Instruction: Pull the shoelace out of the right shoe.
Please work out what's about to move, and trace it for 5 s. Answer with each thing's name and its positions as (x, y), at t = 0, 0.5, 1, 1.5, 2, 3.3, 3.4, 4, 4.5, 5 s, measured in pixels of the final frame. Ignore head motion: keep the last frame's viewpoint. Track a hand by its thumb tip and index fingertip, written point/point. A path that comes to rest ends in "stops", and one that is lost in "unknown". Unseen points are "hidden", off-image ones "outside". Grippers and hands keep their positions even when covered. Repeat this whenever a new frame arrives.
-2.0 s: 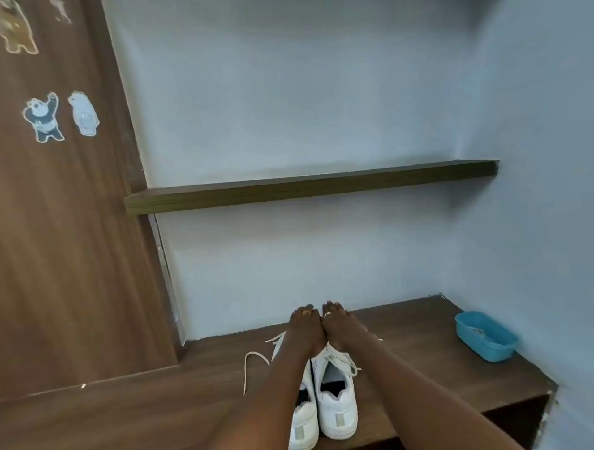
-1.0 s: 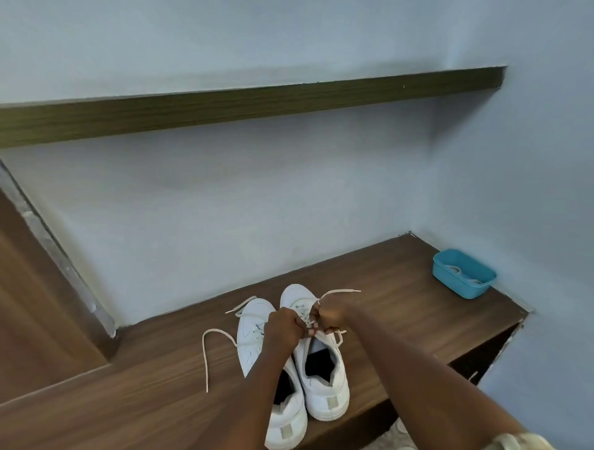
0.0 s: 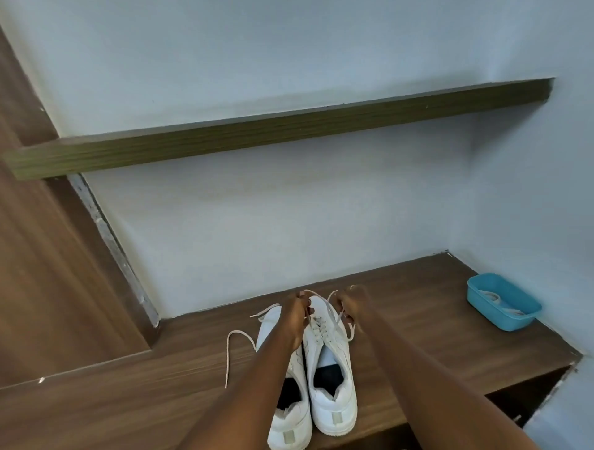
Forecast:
white shoelace: (327, 314) (328, 262) (345, 278) (324, 304) (331, 316) (333, 323) (335, 324) (330, 324) (324, 328) (337, 329)
left hand: (303, 299)/(312, 298) (277, 225)/(285, 224) (284, 180)/(288, 186) (316, 272)/(312, 264) (311, 348)/(301, 349) (311, 349)/(310, 359) (313, 349)/(313, 359) (306, 359)/(309, 354) stops
right hand: (343, 303)/(342, 305) (342, 227)/(338, 230) (363, 178)/(358, 186) (333, 289)/(329, 268) (327, 348)/(322, 331) (326, 339)/(328, 345) (328, 336)/(326, 334) (333, 320)/(331, 319) (330, 362)/(330, 354) (354, 327)/(354, 332)

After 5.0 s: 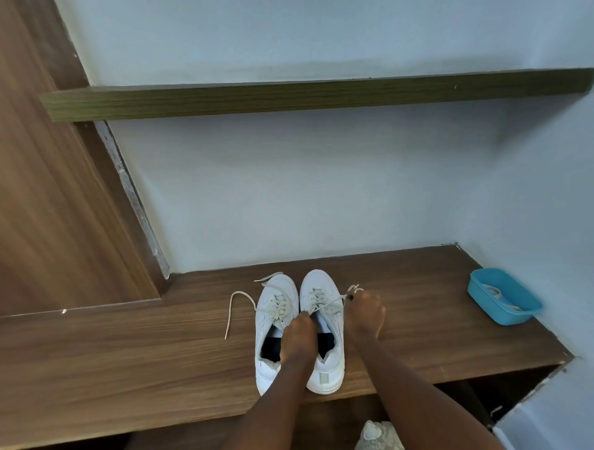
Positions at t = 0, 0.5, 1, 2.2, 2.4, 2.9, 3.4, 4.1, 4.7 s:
white shoelace: (334, 299) (322, 300) (328, 300) (320, 301) (329, 302) (323, 300) (327, 300) (329, 302) (332, 302)
left hand: (303, 323)/(305, 317) (304, 323)/(306, 316) (304, 322)/(306, 318) (302, 324)/(305, 317) (301, 325)/(304, 318) (303, 324)/(305, 317) (302, 324)/(305, 318) (302, 325)/(305, 319) (305, 317)/(309, 298)
right hand: (351, 299)/(350, 304) (337, 336)/(334, 329) (344, 304)/(340, 295) (337, 329)/(334, 324) (350, 301)/(347, 301) (337, 335)/(334, 326) (345, 300)/(336, 293) (349, 296)/(345, 295) (348, 295)/(352, 298)

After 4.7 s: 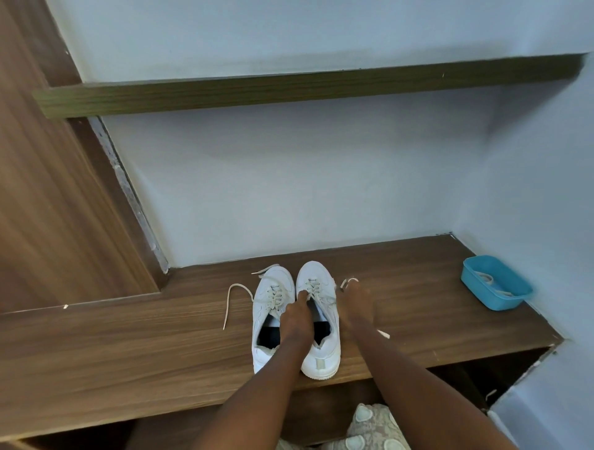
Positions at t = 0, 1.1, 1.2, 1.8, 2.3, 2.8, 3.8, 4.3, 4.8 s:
white shoelace: (327, 291) (321, 291) (321, 291) (318, 291) (323, 291) (313, 290) (315, 290) (309, 292) (313, 290)
left hand: (300, 306)/(305, 288) (303, 291)/(301, 287) (309, 291)/(312, 279) (292, 285)/(294, 285) (307, 287)/(310, 290) (286, 286)/(287, 281) (299, 291)/(304, 278) (281, 290)/(286, 290) (294, 315)/(299, 307)
right hand: (341, 284)/(346, 287) (325, 303)/(334, 305) (329, 302)/(335, 302) (337, 312)/(331, 307) stops

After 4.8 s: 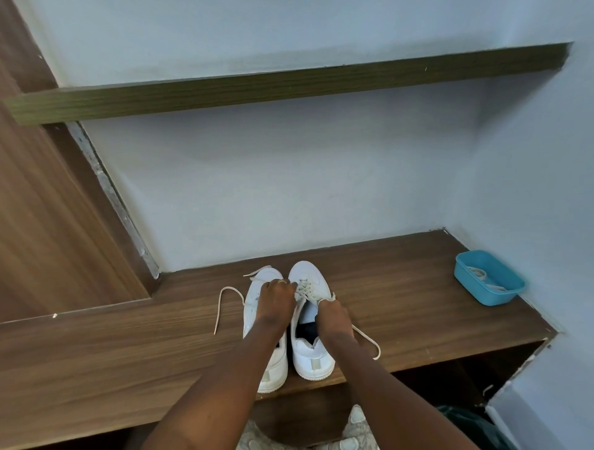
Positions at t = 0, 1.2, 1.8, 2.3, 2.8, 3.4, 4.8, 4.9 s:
left hand: (285, 318)/(290, 309) (279, 314)/(283, 313) (284, 298)/(286, 290) (271, 334)/(273, 318) (289, 329)/(293, 320) (281, 290)/(276, 292) (301, 290)/(304, 281) (300, 288)/(303, 286)

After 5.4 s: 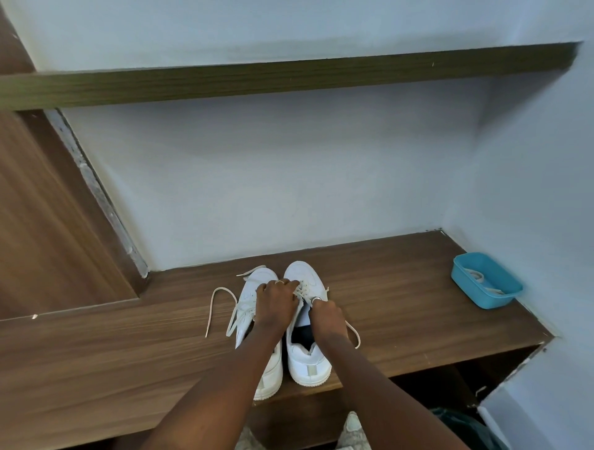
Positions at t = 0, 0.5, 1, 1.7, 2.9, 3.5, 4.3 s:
left hand: (291, 290)/(296, 279) (277, 283)/(277, 287) (287, 298)/(290, 304) (284, 313)/(289, 302) (268, 331)/(274, 318) (290, 293)/(292, 294) (284, 291)/(286, 280)

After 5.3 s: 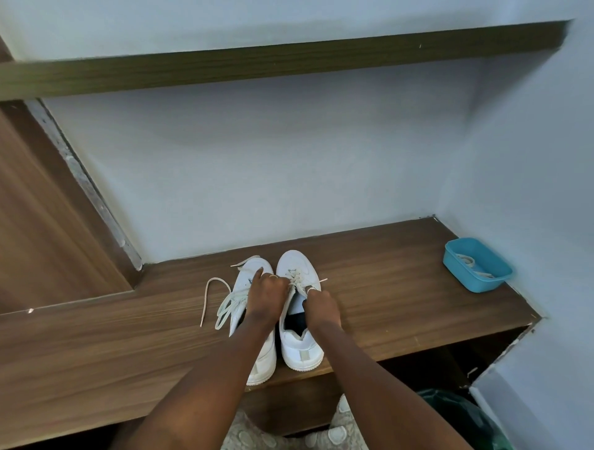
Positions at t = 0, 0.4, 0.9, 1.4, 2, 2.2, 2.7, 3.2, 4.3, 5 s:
white shoelace: (293, 281) (282, 285) (291, 281) (289, 282) (260, 291) (261, 289) (259, 288) (263, 287) stops
left hand: (282, 291)/(286, 295) (258, 288)/(261, 289) (275, 280)/(281, 281) (280, 281)/(275, 286) (287, 292)/(284, 299) (284, 288)/(283, 301) (283, 289)/(285, 299) stops
right hand: (315, 300)/(310, 296) (315, 300)/(309, 298) (315, 300)/(309, 296) (315, 300)/(309, 298) (307, 298)/(304, 286) (302, 288)/(300, 287) (296, 277)/(299, 283) (307, 279)/(308, 276) stops

